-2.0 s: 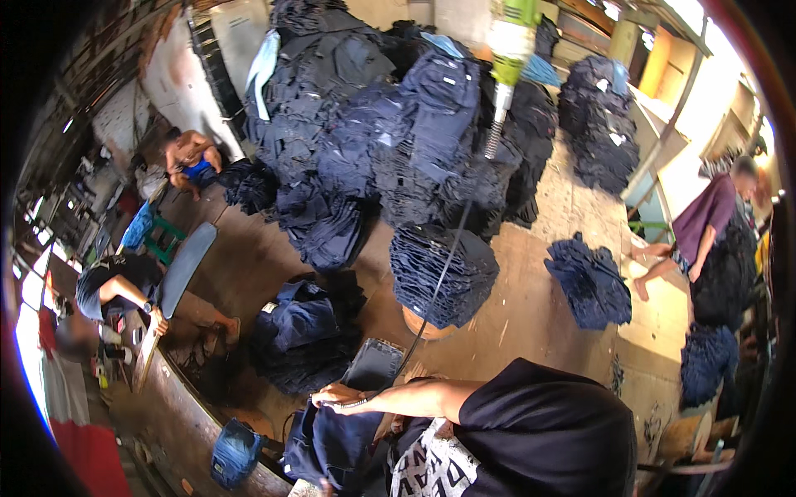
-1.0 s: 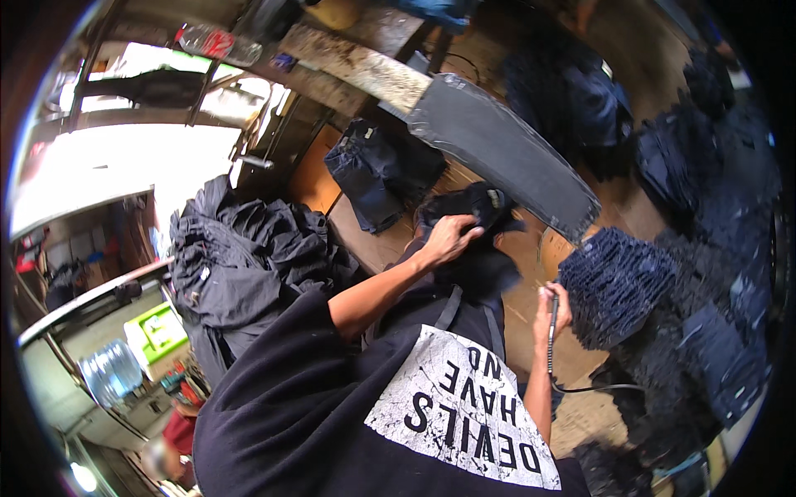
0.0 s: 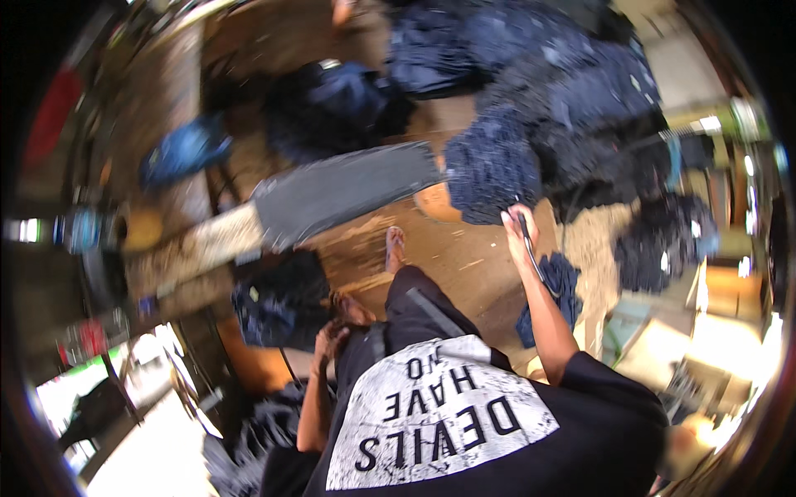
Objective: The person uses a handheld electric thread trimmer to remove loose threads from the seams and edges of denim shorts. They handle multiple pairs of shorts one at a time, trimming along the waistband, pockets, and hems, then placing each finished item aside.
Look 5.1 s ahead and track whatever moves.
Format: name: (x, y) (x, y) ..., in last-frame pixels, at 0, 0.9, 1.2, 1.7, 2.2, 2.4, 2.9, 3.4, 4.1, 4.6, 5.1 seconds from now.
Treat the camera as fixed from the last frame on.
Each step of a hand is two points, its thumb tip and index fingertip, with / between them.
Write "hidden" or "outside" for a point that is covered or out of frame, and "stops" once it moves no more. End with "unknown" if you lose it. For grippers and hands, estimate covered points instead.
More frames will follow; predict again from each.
black handheld electric trimmer: (525, 232) (525, 176) (523, 165) (391, 197) (383, 169) (377, 159) (400, 152) (364, 188) stops
dark blue denim shorts with white label: hidden (525, 140) (525, 141) (398, 172) (338, 188) (338, 188) (337, 192) (328, 187) (332, 182) stops
left hand: (345, 328)/(340, 319) (506, 134)/(497, 110) (496, 138)/(497, 122) (339, 167)/(351, 157) (315, 226)/(278, 199) (293, 225)/(267, 202) (335, 212)/(314, 196) (332, 204)/(299, 187) (327, 206)/(295, 190) stops
right hand: (502, 213)/(511, 208) (509, 158)/(526, 155) (514, 160)/(525, 147) (383, 207)/(384, 183) (362, 179)/(368, 157) (356, 170)/(363, 148) (381, 144)/(373, 139) (350, 191)/(339, 183) (350, 198)/(339, 189) (352, 196)/(340, 187) (354, 191)/(342, 183)

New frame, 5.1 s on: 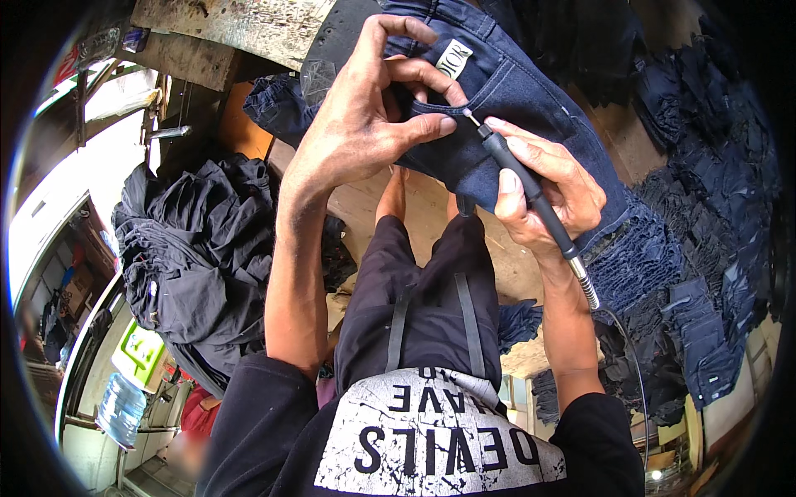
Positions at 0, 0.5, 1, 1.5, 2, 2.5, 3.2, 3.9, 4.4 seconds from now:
black handheld electric trimmer: (525, 184) (530, 182) (551, 173) (539, 174) (542, 171) (548, 168) (553, 164) (559, 159) (563, 157)
left hand: (457, 126)/(432, 39) (454, 124)/(431, 40) (479, 130)/(435, 33) (471, 129)/(419, 32) (472, 131)/(418, 35) (474, 134)/(422, 33) (471, 131)/(424, 36) stops
right hand: (509, 167)/(514, 139) (509, 165)/(518, 141) (535, 154)/(539, 124) (522, 159)/(524, 130) (526, 156)/(529, 126) (535, 153)/(537, 122) (539, 149)/(545, 120) (538, 141)/(550, 116) (543, 135)/(554, 112)

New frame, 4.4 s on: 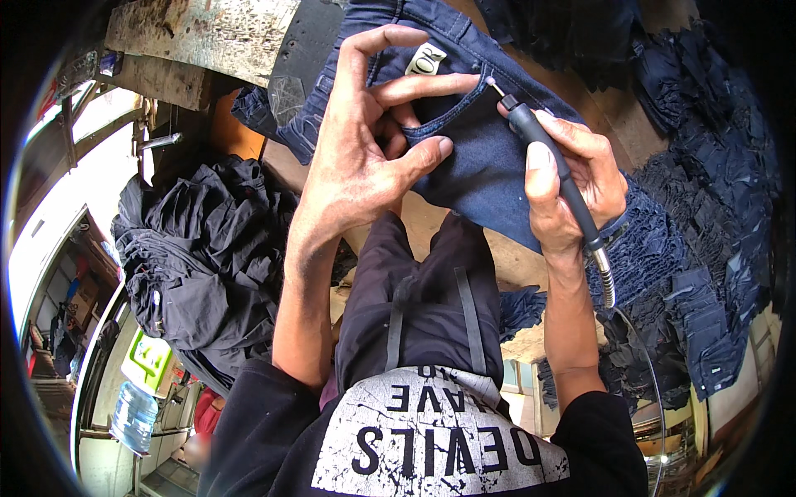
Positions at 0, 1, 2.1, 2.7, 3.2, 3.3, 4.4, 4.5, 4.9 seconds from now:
black handheld electric trimmer: (555, 165) (585, 192) (569, 263) (572, 248) (578, 238) (580, 235) (567, 254) (566, 254) (600, 231)
dark blue denim shorts with white label: (480, 118) (403, 98) (440, 130) (441, 124) (442, 121) (442, 121) (442, 123) (444, 121) (415, 102)
left hand: (448, 145)/(412, 44) (430, 70)/(422, 6) (565, 79)/(562, 63) (566, 74)/(564, 56) (565, 74)/(561, 56) (566, 75)/(563, 57) (563, 73)/(567, 58) (561, 73)/(562, 58) (444, 193)/(383, 162)
right hand: (533, 142)/(545, 115) (542, 138)/(581, 118) (548, 239)/(544, 226) (551, 223)/(550, 208) (560, 212)/(562, 194) (561, 211)/(564, 192) (546, 231)/(542, 216) (553, 231)/(550, 216) (584, 203)/(590, 179)

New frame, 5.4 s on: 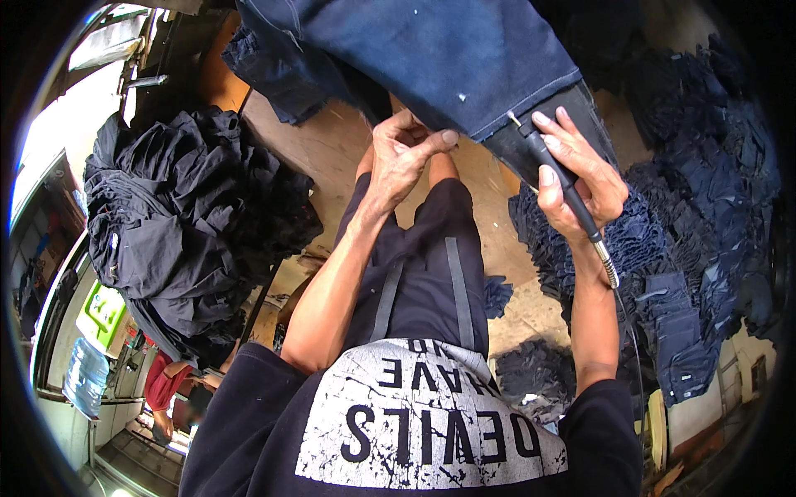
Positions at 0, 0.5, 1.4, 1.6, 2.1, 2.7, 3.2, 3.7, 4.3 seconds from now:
black handheld electric trimmer: (560, 184) (545, 197) (548, 199) (552, 198) (559, 196) (568, 188) (576, 182) (581, 177) (564, 190)
right hand: (549, 162)/(548, 139) (530, 179)/(525, 154) (532, 176)/(528, 153) (534, 174)/(531, 152) (543, 169)/(544, 146) (556, 163)/(558, 138) (562, 155)/(568, 130) (571, 150)/(576, 126) (550, 168)/(551, 142)

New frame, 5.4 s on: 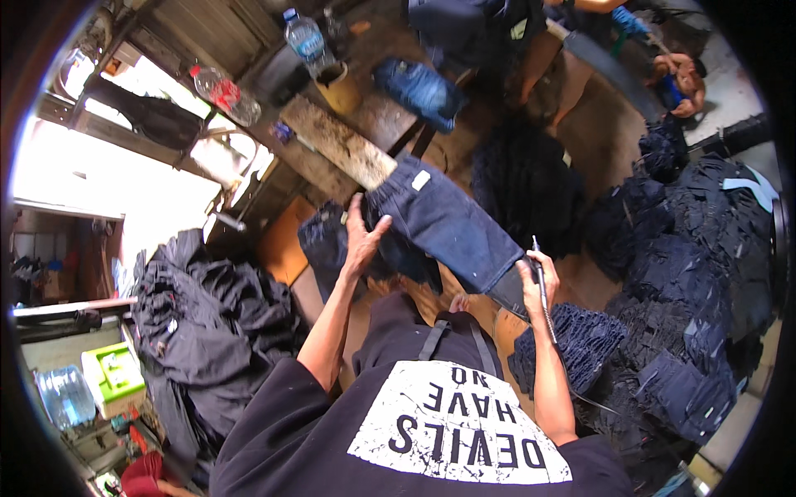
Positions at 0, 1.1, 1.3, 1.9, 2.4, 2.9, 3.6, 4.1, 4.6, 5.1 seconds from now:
black handheld electric trimmer: (541, 283) (613, 279) (514, 277) (493, 254) (464, 266) (461, 269) (462, 266) (462, 261) stops
dark blue denim shorts with white label: (442, 224) (540, 270) (464, 225) (452, 226) (454, 225) (447, 230) (446, 228) stops
left hand: (393, 220)/(358, 197) (499, 242)/(494, 241) (441, 189)/(428, 182) (445, 253)/(431, 237) (434, 253)/(408, 231) (430, 257)/(406, 234) stops
right hand: (524, 262)/(532, 253) (607, 256)/(617, 253) (500, 271)/(510, 258) (484, 241)/(487, 225) (450, 258)/(448, 244) (448, 261)/(444, 251) (451, 259)/(446, 248) (451, 258)/(448, 244) (453, 255)/(451, 240) (454, 253)/(455, 239)

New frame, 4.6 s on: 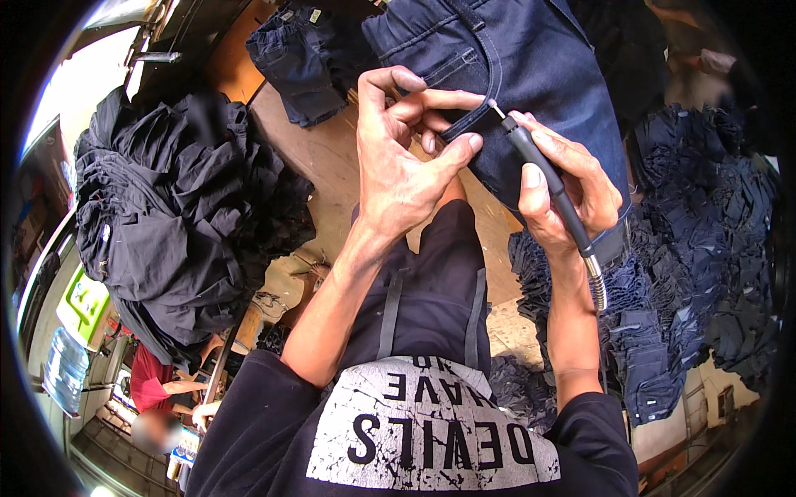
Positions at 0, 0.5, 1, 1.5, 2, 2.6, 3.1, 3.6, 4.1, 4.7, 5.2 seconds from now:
black handheld electric trimmer: (550, 181) (553, 177) (553, 172) (553, 169) (554, 164) (552, 164) (621, 235) (577, 244) (616, 178) (601, 234) (570, 254)
dark blue denim shorts with white label: (525, 82) (524, 76) (522, 71) (521, 73) (520, 70) (517, 69) (536, 88) (543, 118) (485, 43) (474, 70) (489, 90)
left hand: (482, 142)/(419, 82) (478, 142)/(422, 87) (484, 133)/(428, 72) (483, 128)/(425, 68) (483, 130)/(433, 75) (479, 126)/(434, 74) (486, 76)/outside (514, 53)/(475, 15) (489, 94)/(405, 51) (474, 159)/(474, 145) (474, 147)/(477, 134)
right hand: (526, 157)/(536, 130) (530, 154)/(546, 129) (534, 153)/(546, 124) (532, 150)/(545, 119) (527, 147)/(550, 116) (527, 142)/(546, 115) (618, 196)/(622, 171) (563, 201)/(597, 197) (579, 134)/(618, 115) (588, 209)/(600, 190) (556, 230)/(562, 216)

